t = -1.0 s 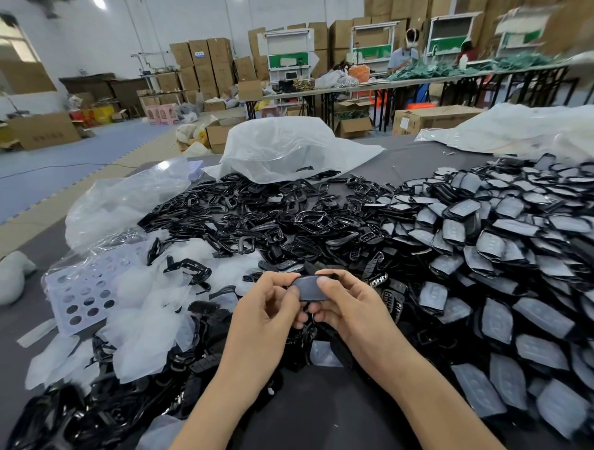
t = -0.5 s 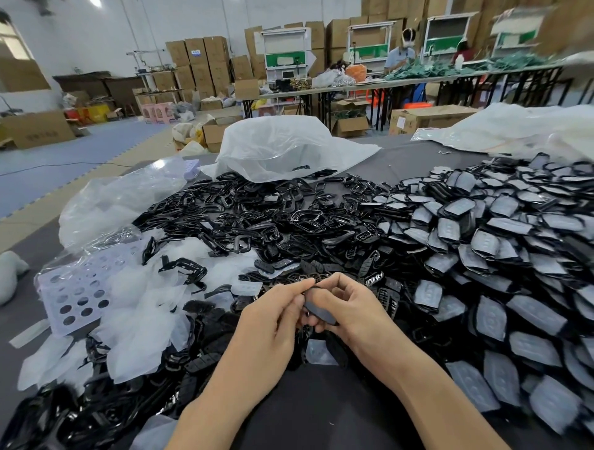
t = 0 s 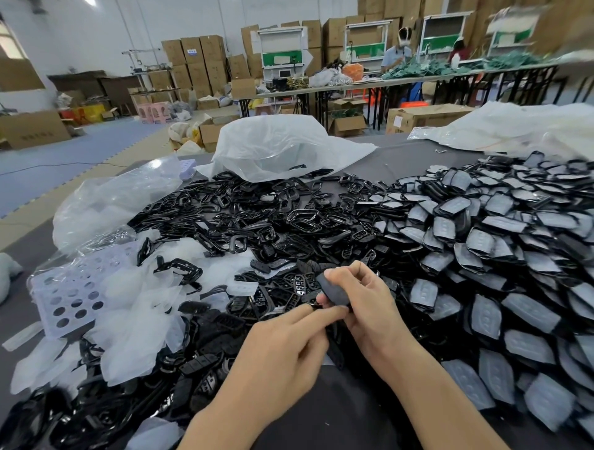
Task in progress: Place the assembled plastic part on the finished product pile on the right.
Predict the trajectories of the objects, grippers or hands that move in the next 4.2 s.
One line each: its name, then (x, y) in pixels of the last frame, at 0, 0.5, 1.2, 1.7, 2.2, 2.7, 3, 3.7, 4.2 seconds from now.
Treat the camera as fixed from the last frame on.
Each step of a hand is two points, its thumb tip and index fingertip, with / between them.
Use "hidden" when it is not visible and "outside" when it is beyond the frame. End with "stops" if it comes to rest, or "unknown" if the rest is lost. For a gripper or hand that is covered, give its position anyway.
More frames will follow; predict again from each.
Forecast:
black key fob shell with gray film: (332, 289) (306, 297) hidden hidden hidden hidden hidden hidden hidden
glossy black plastic frame: hidden hidden hidden hidden (240, 246) (323, 256) (323, 287) (298, 287) (298, 290)
small black button insert: hidden hidden hidden hidden hidden (247, 256) (261, 279) (287, 283) (288, 288)
left hand: (321, 326)/(348, 306) (289, 289)/(298, 287) (307, 318)/(290, 291) (275, 303)/(268, 299) (231, 272)/(242, 270) (239, 266)/(244, 260) (268, 286)/(272, 251) (278, 279)/(281, 265) (284, 289)/(291, 271)
right hand: (321, 275)/(341, 282) (298, 287)/(297, 285) (447, 203)/(479, 201) (279, 245)/(280, 215) (234, 252)/(237, 236) (305, 258)/(309, 252) (310, 283)/(313, 274) (306, 281)/(290, 274) (296, 297)/(288, 281)

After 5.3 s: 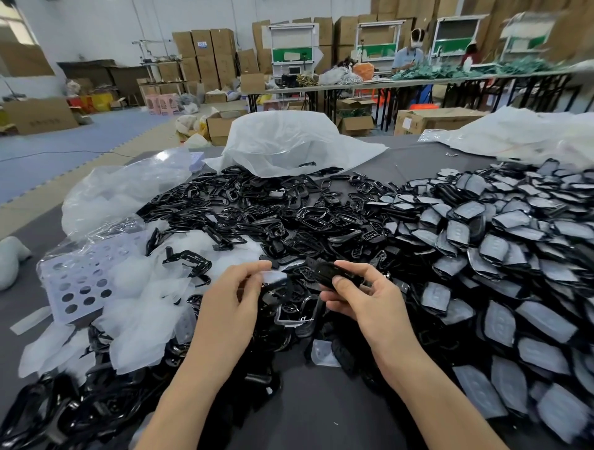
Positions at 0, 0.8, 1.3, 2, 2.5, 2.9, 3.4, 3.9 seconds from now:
glossy black plastic frame: (336, 274) (335, 272) (307, 282) (320, 282) (326, 288) (323, 304) (347, 291) (327, 302)
translucent protective film piece: (273, 276) (322, 297) (300, 284) (313, 283) (317, 289) (320, 305) (348, 292) (327, 304)
left hand: (259, 274)/(275, 266) (310, 289)/(326, 279) (289, 277)/(288, 272) (301, 286)/(309, 279) (306, 291)/(318, 282) (306, 295)/(329, 278) (340, 336)/(369, 314) (309, 288)/(319, 280)
right hand: (333, 279)/(333, 266) (335, 274)/(334, 260) (308, 287)/(305, 272) (319, 277)/(316, 271) (318, 281)/(312, 278) (312, 294)/(321, 293) (338, 275)/(361, 286) (314, 280)/(321, 287)

